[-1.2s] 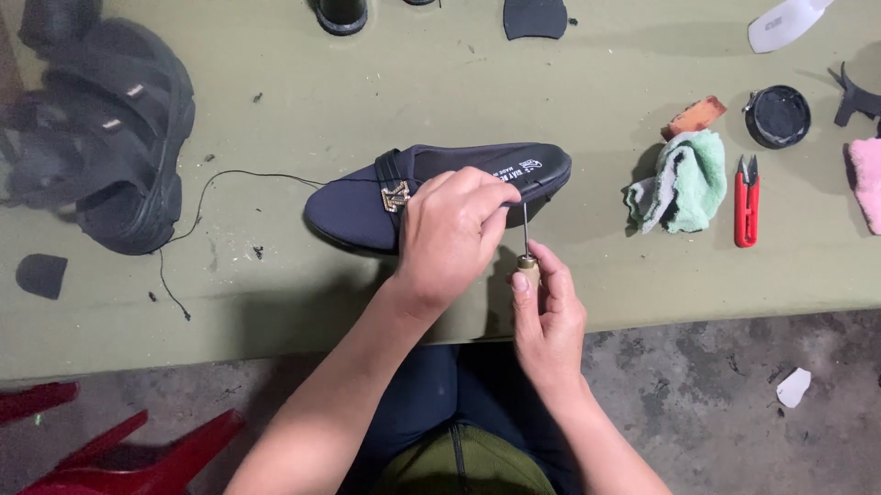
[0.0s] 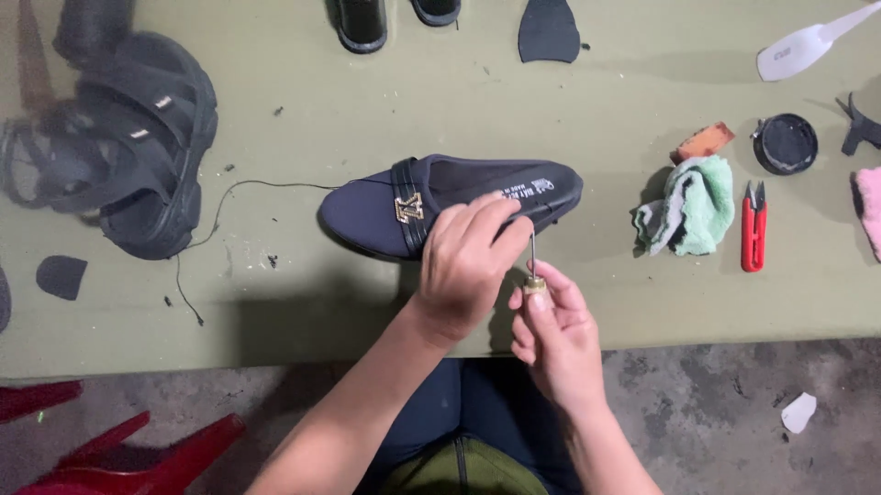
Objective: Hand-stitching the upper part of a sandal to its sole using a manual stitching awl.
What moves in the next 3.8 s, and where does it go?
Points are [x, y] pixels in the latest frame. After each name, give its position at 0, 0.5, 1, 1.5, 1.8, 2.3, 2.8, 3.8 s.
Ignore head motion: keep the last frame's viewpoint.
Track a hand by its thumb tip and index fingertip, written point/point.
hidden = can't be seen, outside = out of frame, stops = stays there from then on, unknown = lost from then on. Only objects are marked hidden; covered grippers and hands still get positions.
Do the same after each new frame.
navy mule sandal with gold buckle: [446, 206] [451, 206] [452, 231] stops
stitching awl with wooden handle: [534, 287] [545, 283] [550, 285] stops
left hand: [509, 219]/[521, 232] [487, 220]/[520, 225] [521, 219]/[534, 212] stops
right hand: [533, 297]/[531, 264] [537, 299]/[554, 263] [545, 303]/[549, 266] [552, 313]/[556, 269] [555, 309]/[558, 266] [553, 306]/[556, 264] stops

